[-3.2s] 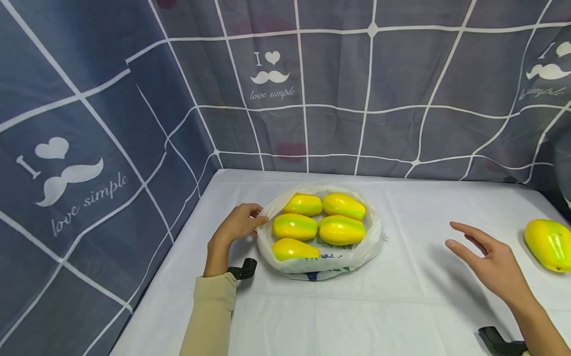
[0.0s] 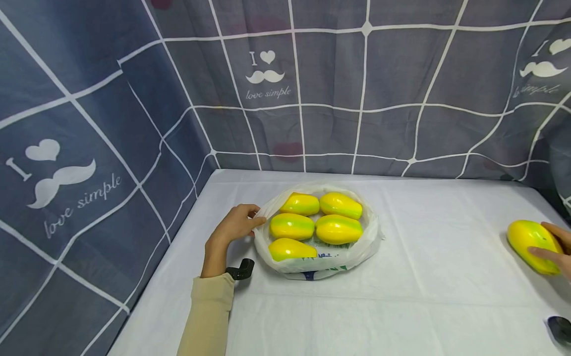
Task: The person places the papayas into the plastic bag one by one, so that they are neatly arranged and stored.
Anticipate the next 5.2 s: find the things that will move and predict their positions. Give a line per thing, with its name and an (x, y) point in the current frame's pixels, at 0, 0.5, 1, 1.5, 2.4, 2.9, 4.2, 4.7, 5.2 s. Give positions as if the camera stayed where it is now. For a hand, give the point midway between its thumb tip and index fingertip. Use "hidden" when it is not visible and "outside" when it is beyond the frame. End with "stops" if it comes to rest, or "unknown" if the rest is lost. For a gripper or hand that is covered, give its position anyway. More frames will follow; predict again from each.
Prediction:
yellow-green papaya: (535, 245) (532, 247) (530, 248) (523, 249) (515, 251) (505, 248) (447, 238) (398, 230) (363, 217)

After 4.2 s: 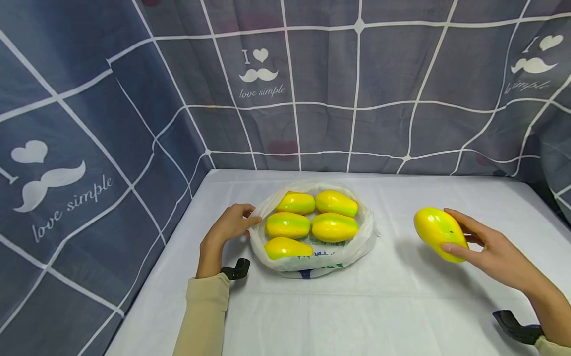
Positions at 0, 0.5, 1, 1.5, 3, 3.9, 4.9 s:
yellow-green papaya: (441, 234) (393, 227) (359, 215) (331, 230) (339, 255) stops
right hand: (445, 229) (394, 225) (360, 217) (332, 235) (336, 258) (340, 252) (342, 251)

